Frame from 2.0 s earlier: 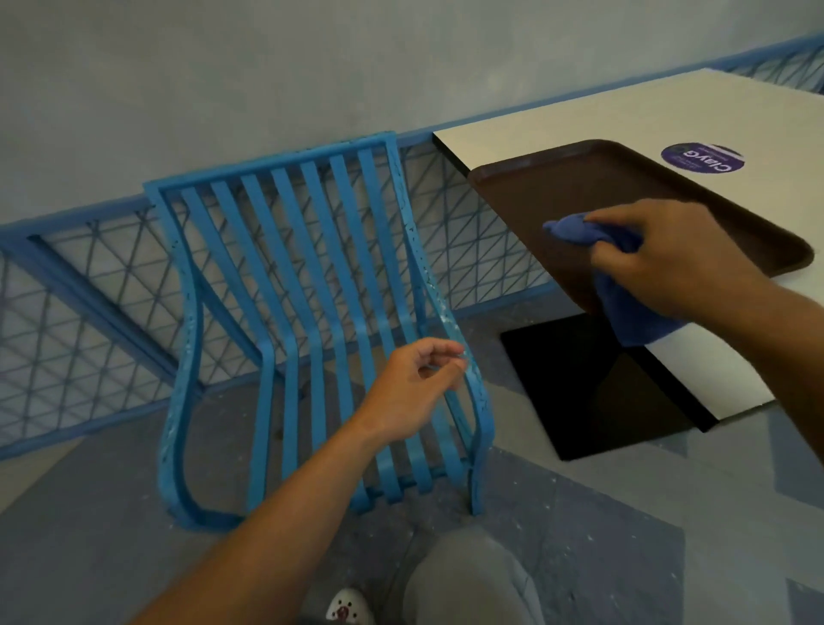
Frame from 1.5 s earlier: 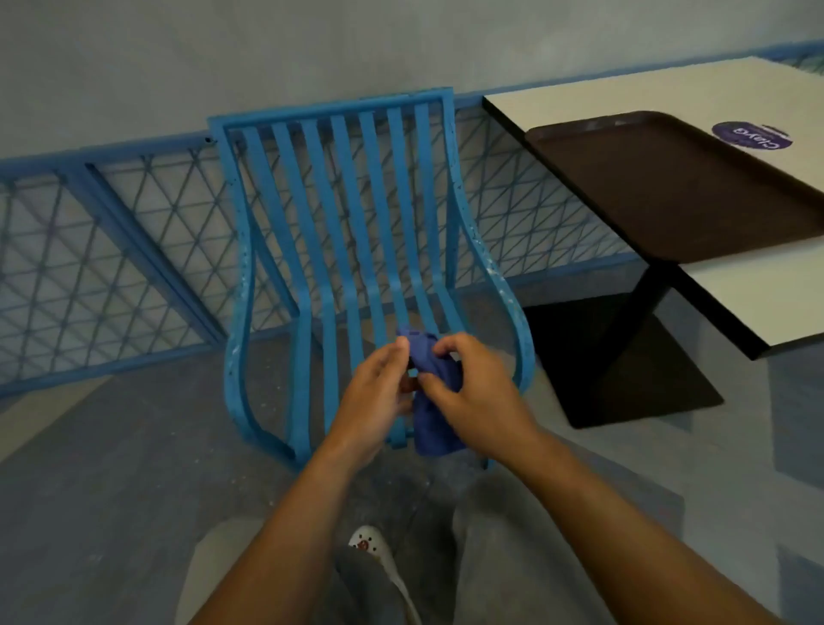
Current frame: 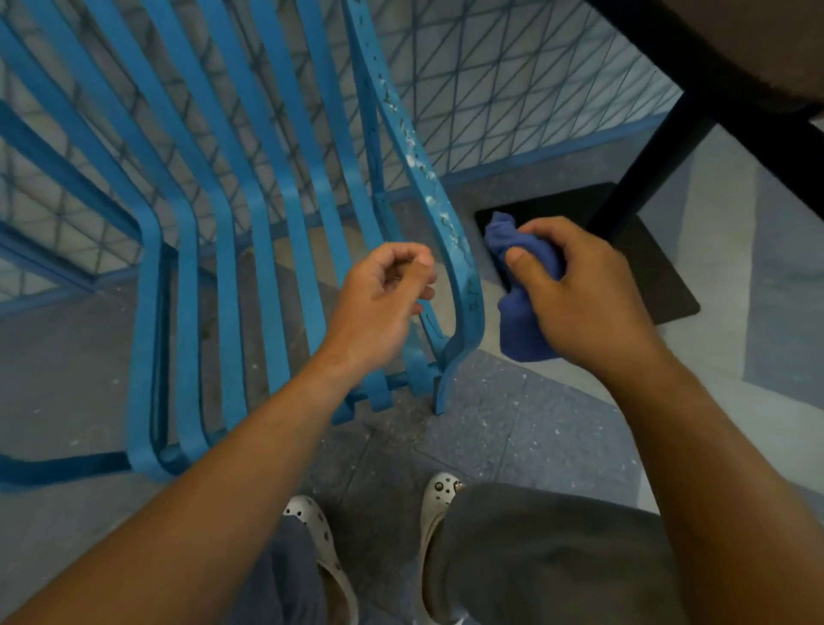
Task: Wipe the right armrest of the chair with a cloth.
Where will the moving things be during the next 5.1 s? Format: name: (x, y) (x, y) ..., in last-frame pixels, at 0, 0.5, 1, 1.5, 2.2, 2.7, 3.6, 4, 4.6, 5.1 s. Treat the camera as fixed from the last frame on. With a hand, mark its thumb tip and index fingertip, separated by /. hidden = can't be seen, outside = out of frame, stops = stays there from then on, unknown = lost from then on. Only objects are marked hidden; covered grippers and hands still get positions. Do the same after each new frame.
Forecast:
blue cloth: (521, 286) (486, 353) (490, 360) (494, 325) (473, 337) (464, 335) (469, 305) (474, 295) (463, 289) (469, 281)
left hand: (424, 254)/(431, 256) (444, 263)/(441, 259) (440, 265)/(441, 260) (436, 254)/(436, 240) (433, 257)/(432, 215) (420, 260)/(431, 219) (416, 259)/(425, 215) (421, 231)/(418, 212) (426, 211)/(441, 215) (429, 214)/(444, 215)
right hand: (514, 250)/(514, 238) (464, 313)/(482, 318) (472, 297)/(488, 305) (489, 260)/(499, 275) (461, 268)/(465, 269) (450, 263)/(457, 266) (462, 228)/(469, 241) (474, 217)/(477, 231) (446, 218)/(454, 226) (458, 197)/(463, 210)

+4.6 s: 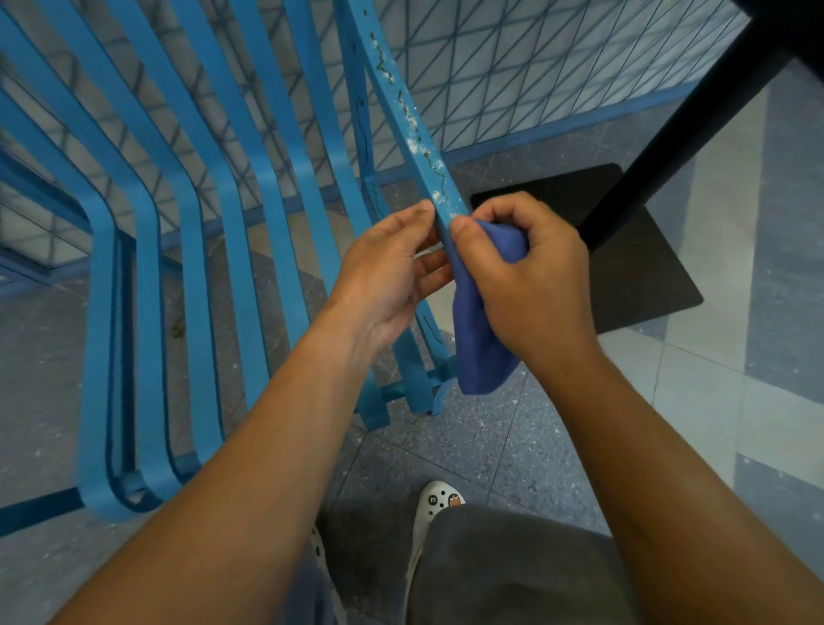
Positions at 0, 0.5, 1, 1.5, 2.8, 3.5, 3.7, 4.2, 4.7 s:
blue cloth: (479, 309) (486, 298) (477, 284) (478, 313) (460, 283) (483, 222) (470, 311) (465, 295) (456, 258)
left hand: (432, 209)/(450, 214) (435, 213)/(453, 213) (437, 230)/(458, 209) (421, 219)/(446, 217) (398, 220)/(395, 207) (381, 223)/(383, 171) (376, 226)/(383, 172) (377, 227)/(384, 178) (372, 224)/(375, 176)
right hand: (460, 222)/(469, 231) (475, 195)/(479, 211) (454, 181)/(461, 194) (473, 215)/(468, 225) (419, 199)/(428, 206) (445, 155)/(448, 160) (402, 221)/(404, 220) (403, 205)/(405, 202) (396, 174)/(398, 181)

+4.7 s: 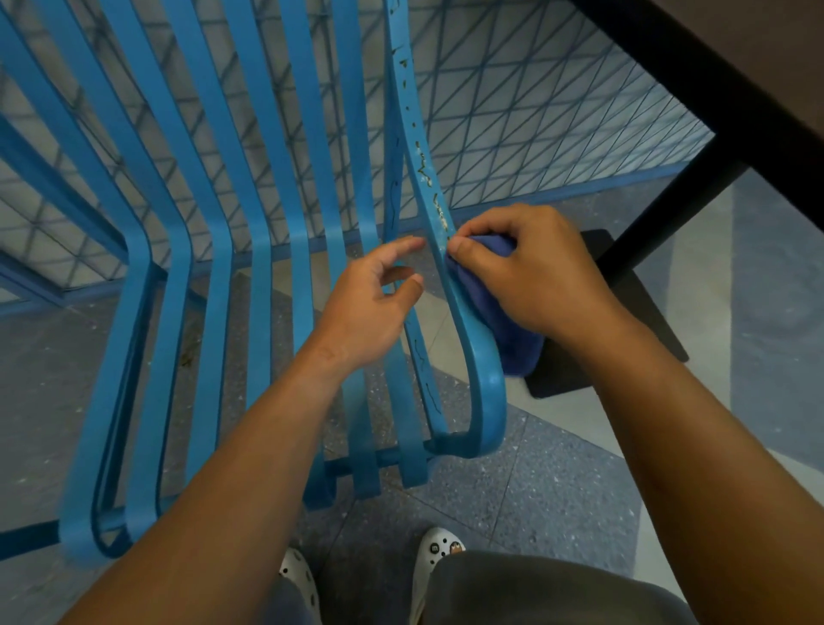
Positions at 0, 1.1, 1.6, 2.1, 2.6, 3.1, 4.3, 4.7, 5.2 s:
blue cloth: (498, 309) (469, 262) (492, 247) (479, 241) (491, 325) (468, 271) (477, 270) (471, 217) (449, 193)
left hand: (420, 274)/(424, 235) (404, 254)/(409, 227) (443, 271)/(429, 242) (451, 284)/(433, 239) (383, 274)/(401, 243) (382, 264)/(394, 235) (419, 218)/(455, 226) (437, 247)/(429, 226) (448, 265)/(427, 231)
right hand: (453, 237)/(452, 242) (429, 231)/(432, 236) (473, 171)/(471, 181) (459, 164)/(457, 172) (428, 300)/(433, 295) (417, 226)/(416, 225) (442, 189)/(443, 217) (467, 141)/(469, 156) (416, 142)/(431, 156)

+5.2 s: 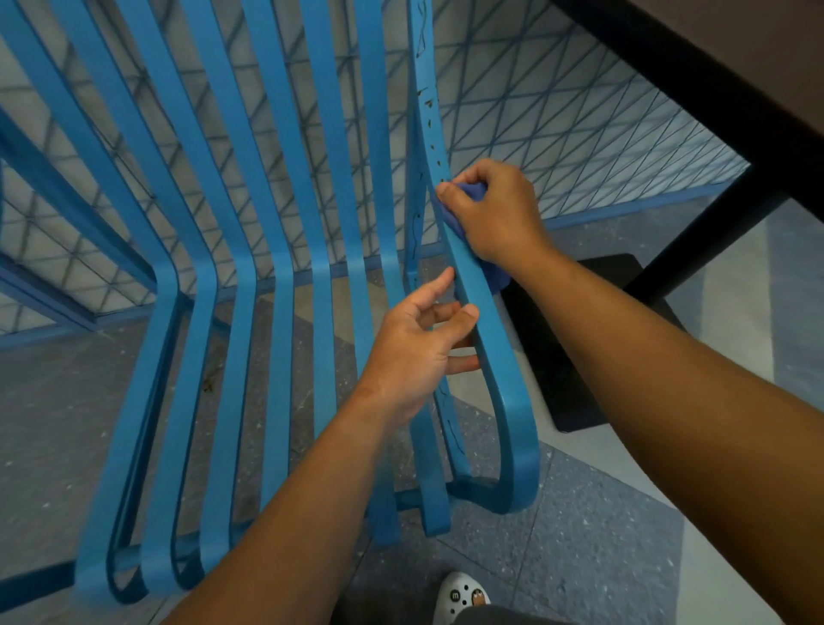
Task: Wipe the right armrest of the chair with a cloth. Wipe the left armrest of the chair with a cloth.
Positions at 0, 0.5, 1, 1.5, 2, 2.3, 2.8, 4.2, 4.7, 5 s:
blue cloth: (474, 232) (478, 244) (465, 218) (470, 235) (457, 194) (473, 228) (533, 384) outside outside outside
left hand: (474, 309)/(451, 270) (474, 309)/(452, 269) (473, 312)/(458, 275) (474, 317)/(462, 281) (473, 317)/(459, 283) (468, 325)/(457, 284) (438, 409)/(454, 376) outside outside outside
right hand: (440, 182)/(456, 195) (441, 190)/(455, 202) (422, 205)/(437, 203) (435, 213)/(450, 219) (443, 146)/(457, 163) (448, 182)/(466, 204) (489, 332)/(516, 351) outside outside outside

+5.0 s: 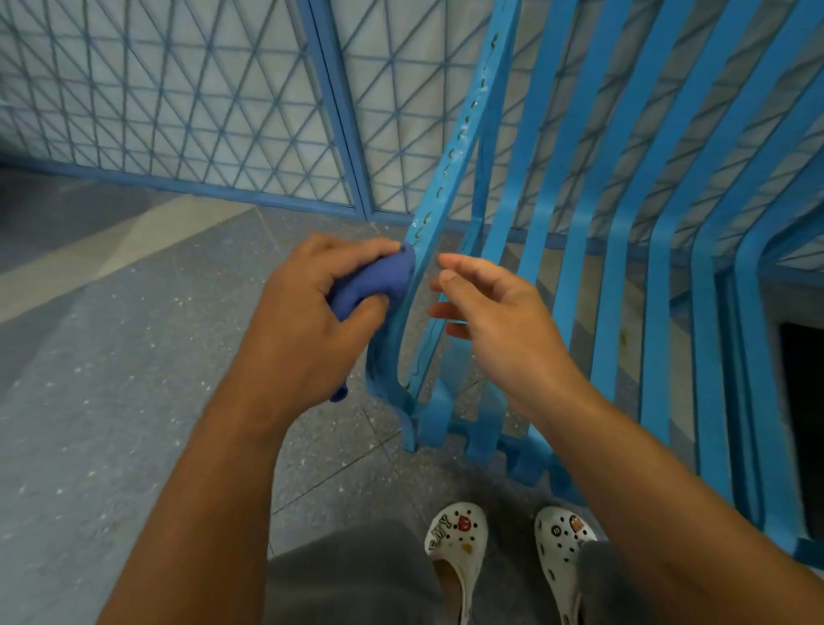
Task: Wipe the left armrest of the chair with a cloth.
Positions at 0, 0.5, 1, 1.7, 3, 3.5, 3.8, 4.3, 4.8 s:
blue cloth: (371, 286) (367, 277) (362, 270) (365, 275) (401, 222) (420, 198) (423, 153) (417, 194) (459, 168)
left hand: (380, 296)/(392, 243) (395, 270)/(406, 256) (392, 257)/(400, 246) (390, 231)/(400, 222) (427, 200)/(410, 184) (448, 195)/(430, 179) (435, 137)/(420, 131) (450, 178)/(417, 173) (473, 173)/(460, 176)
right hand: (444, 270)/(434, 252) (456, 261)/(441, 259) (455, 252)/(438, 256) (453, 265)/(449, 247) (459, 246)/(453, 232) (441, 247)/(441, 221) (450, 244)/(447, 219) (474, 229)/(468, 210) (520, 178)/(502, 168)

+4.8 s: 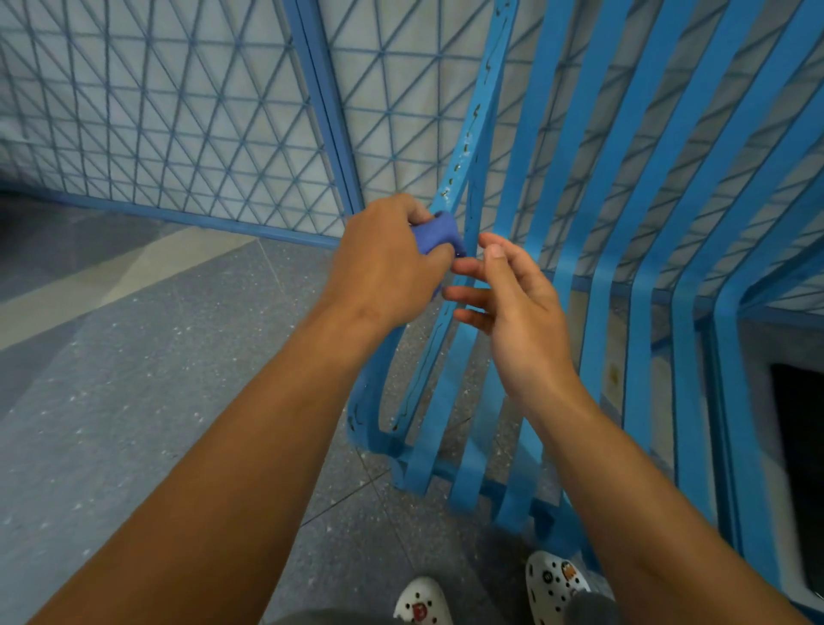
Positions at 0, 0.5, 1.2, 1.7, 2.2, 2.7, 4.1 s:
blue cloth: (435, 236) (500, 317) (440, 225) (433, 226) (454, 180) (455, 176) (436, 235)
left hand: (448, 241)/(437, 243) (483, 271)/(487, 281) (399, 270)/(405, 255) (396, 268)/(404, 256) (397, 266)/(404, 251) (408, 267)/(410, 246) (410, 268)/(409, 242)
right hand: (491, 247)/(476, 236) (481, 280)/(478, 256) (427, 219)/(429, 222) (424, 217)/(422, 217) (444, 169)/(447, 180) (448, 165)/(451, 170) (420, 223)/(427, 226)

